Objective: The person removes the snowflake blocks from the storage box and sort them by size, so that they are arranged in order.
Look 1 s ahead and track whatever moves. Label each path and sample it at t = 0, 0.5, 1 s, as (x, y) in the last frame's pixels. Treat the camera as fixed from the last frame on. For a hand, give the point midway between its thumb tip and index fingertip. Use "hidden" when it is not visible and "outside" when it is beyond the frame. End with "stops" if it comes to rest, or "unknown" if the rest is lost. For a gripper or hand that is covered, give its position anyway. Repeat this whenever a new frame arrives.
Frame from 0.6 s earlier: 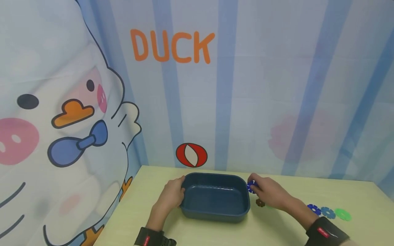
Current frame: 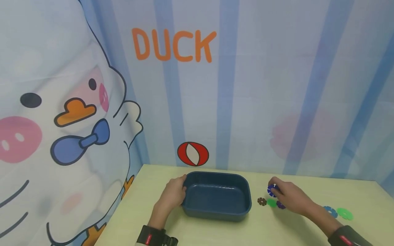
dark blue snowflake block: (273, 190) (295, 197) hidden
right hand: (263, 185) (283, 190) unknown

